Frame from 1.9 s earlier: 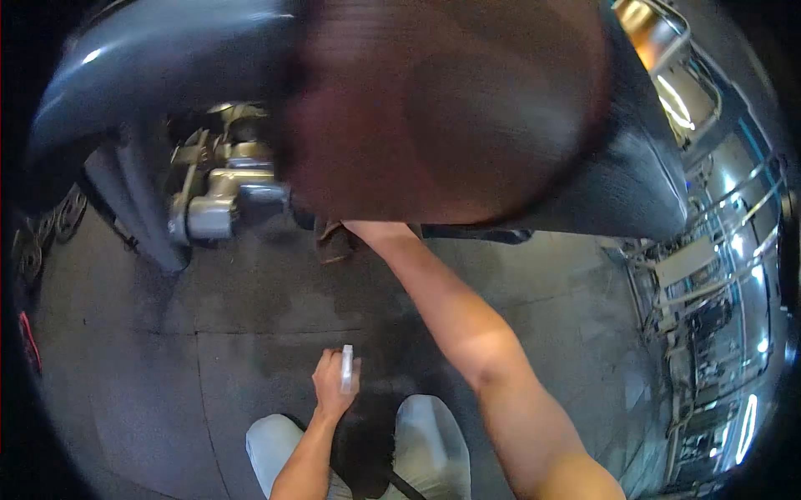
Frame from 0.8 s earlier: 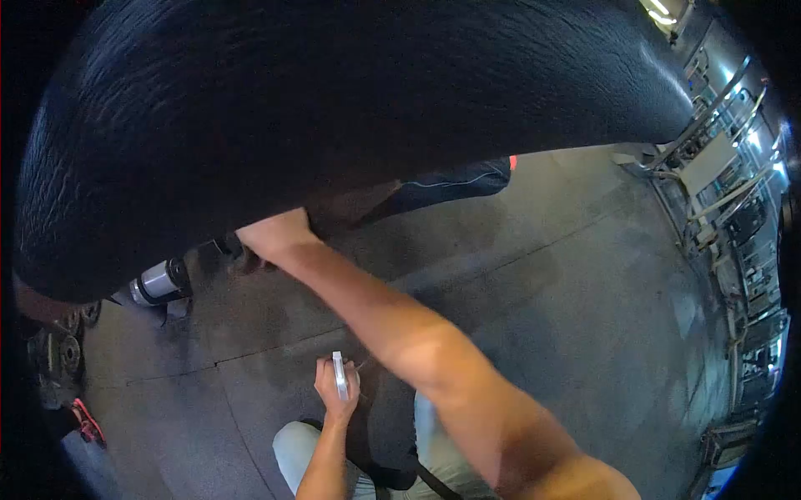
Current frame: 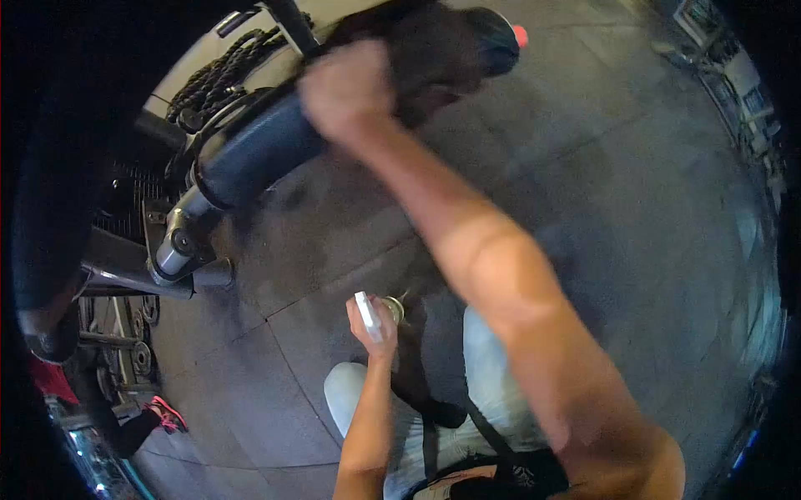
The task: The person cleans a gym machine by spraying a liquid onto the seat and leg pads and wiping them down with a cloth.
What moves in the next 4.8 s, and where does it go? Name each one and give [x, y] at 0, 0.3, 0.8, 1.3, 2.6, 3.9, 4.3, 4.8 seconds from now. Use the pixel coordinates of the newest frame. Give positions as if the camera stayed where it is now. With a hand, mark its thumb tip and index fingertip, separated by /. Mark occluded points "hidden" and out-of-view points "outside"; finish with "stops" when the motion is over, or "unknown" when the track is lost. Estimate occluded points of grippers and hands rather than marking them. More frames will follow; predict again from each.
clear spray bottle with white trigger: [379, 314] [381, 311] [378, 316] [378, 314] [432, 283] [339, 320] [370, 288] [354, 310]
dark brown cloth: [419, 60] [365, 101] [405, 100] [301, 148] [483, 272] [435, 233] [450, 275] [466, 278]
left hand: [375, 300]/[371, 300] [375, 296]/[373, 298] [375, 302]/[373, 303] [377, 302]/[374, 302] [459, 280]/[430, 249] [386, 322]/[373, 289] [413, 281]/[408, 249] [380, 308]/[375, 275]
right hand: [327, 84]/[333, 84] [272, 139]/[274, 108] [355, 45]/[377, 36] [265, 110]/[284, 99] [409, 231]/[440, 186] [392, 195]/[357, 195] [551, 320]/[498, 287] [491, 283]/[468, 237]

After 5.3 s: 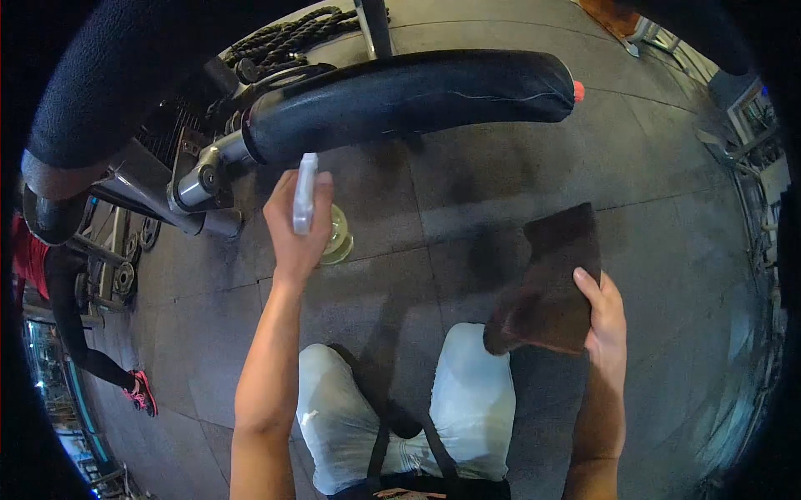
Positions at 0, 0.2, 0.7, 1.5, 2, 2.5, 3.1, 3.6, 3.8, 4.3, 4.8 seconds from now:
clear spray bottle with white trigger: [322, 219] [356, 209] [511, 182] [344, 310] [369, 306] [364, 309] [359, 302] [361, 302] [362, 304] [367, 312] [372, 309]
dark brown cloth: [551, 287] [550, 296] [584, 310] [502, 76] [362, 103] [438, 87] [452, 81] [355, 99] [383, 100] [433, 88] [457, 86]
left hand: [329, 179]/[321, 183] [372, 175]/[359, 180] [531, 168]/[519, 165] [348, 290]/[346, 293] [376, 292]/[370, 292] [372, 295]/[365, 294] [366, 290]/[358, 291] [370, 291]/[360, 289] [370, 293]/[360, 291] [378, 300]/[369, 298] [373, 299]/[371, 289]
right hand: [580, 271]/[568, 262] [580, 287]/[568, 277] [614, 296]/[603, 285] [459, 74]/[486, 50] [290, 104]/[314, 84] [418, 79]/[443, 58] [435, 86]/[443, 64] [366, 135]/[336, 109] [386, 133]/[367, 108] [429, 117]/[420, 94] [399, 104]/[415, 75]

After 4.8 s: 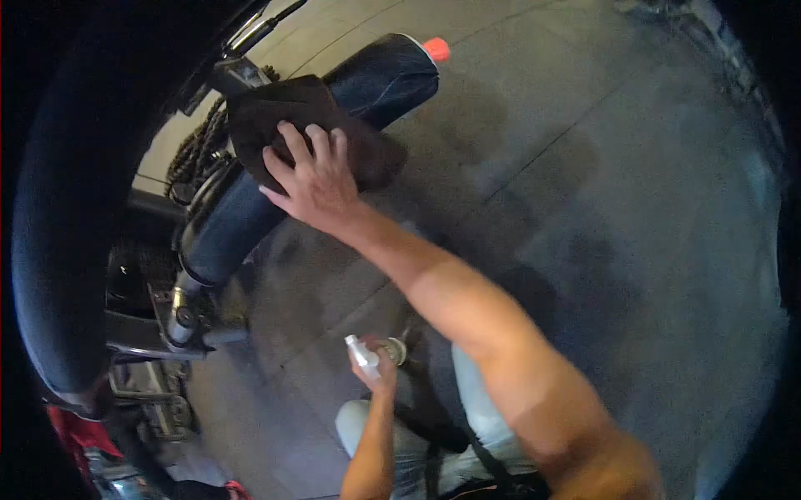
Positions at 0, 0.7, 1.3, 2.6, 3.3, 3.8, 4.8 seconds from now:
clear spray bottle with white trigger: [377, 355] [375, 354] [377, 353] hidden [292, 324] [340, 288] [283, 350]
dark brown cloth: [313, 134] [420, 83] [331, 146] [415, 62] [408, 107] [495, 191] [404, 145]
left hand: [373, 347]/[367, 338] [375, 349]/[364, 340] [373, 343]/[364, 338] [317, 359]/[312, 341] [299, 304]/[291, 286] [347, 262]/[340, 262] [269, 328]/[266, 326]
right hand: [275, 185]/[267, 154] [397, 112]/[408, 85] [326, 182]/[321, 156] [359, 75]/[372, 54] [378, 143]/[393, 115] [554, 164]/[535, 158] [391, 63]/[421, 49]

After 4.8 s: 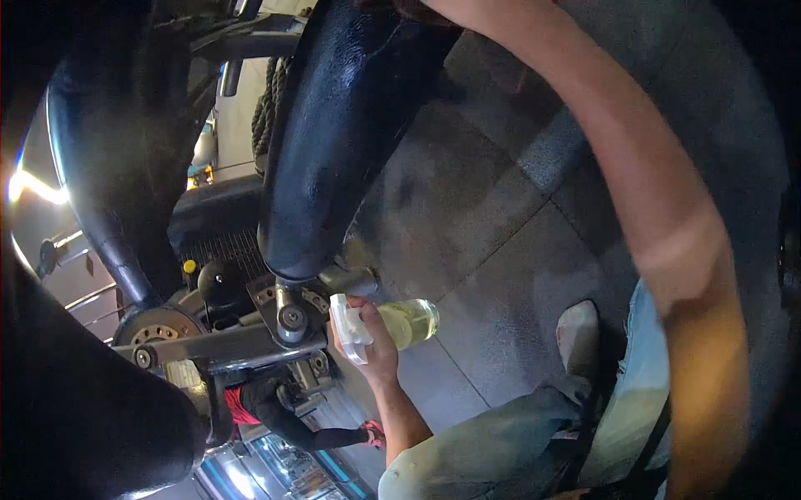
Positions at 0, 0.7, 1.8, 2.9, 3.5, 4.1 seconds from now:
clear spray bottle with white trigger: [386, 325] [436, 297] [457, 288] [417, 347] [405, 342] [451, 333]
dark brown cloth: [469, 31] [369, 42] [395, 65] [338, 288] [402, 130] [440, 18]
left hand: [365, 305]/[363, 300] [420, 278]/[413, 271] [449, 266]/[441, 263] [414, 324]/[401, 315] [425, 326]/[415, 316] [450, 318]/[447, 315]
right hand: outside [370, 109]/[369, 26] [406, 121]/[401, 91] [356, 301]/[357, 284] [342, 131]/[388, 117] [377, 16]/[473, 17]

